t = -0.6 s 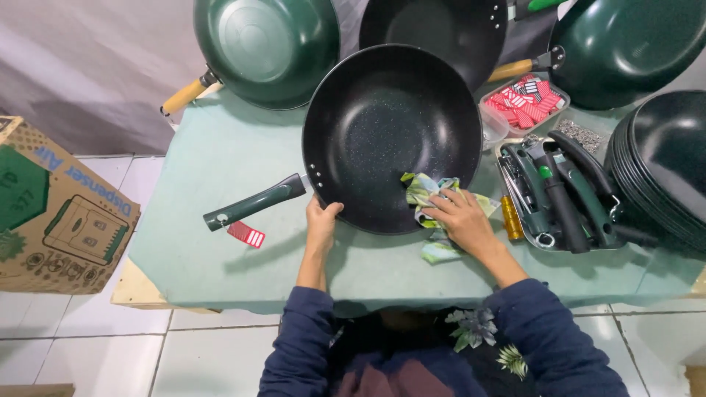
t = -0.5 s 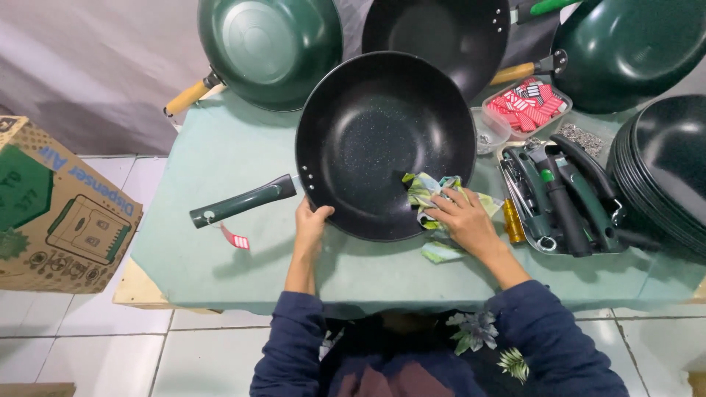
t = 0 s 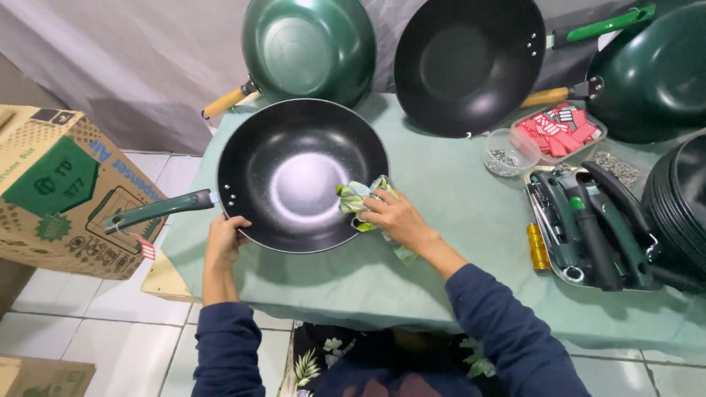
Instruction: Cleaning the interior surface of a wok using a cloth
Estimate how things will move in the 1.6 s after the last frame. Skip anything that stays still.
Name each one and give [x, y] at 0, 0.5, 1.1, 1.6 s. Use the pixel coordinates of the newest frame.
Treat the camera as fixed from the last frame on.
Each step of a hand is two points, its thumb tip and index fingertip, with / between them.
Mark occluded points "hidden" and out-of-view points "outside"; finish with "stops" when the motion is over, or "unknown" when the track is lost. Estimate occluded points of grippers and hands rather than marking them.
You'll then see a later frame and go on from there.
black wok with dark green handle and red tag: [302, 175] [253, 167] [245, 163] [244, 163]
green and white patterned cloth: [364, 206] [312, 192] [306, 182] [433, 205]
left hand: [248, 221]/[244, 213] [196, 206]/[192, 200] [207, 195]/[188, 200] [199, 203]/[187, 196]
right hand: [369, 216]/[364, 215] [312, 197]/[309, 200] [316, 189]/[300, 188] [454, 213]/[435, 189]

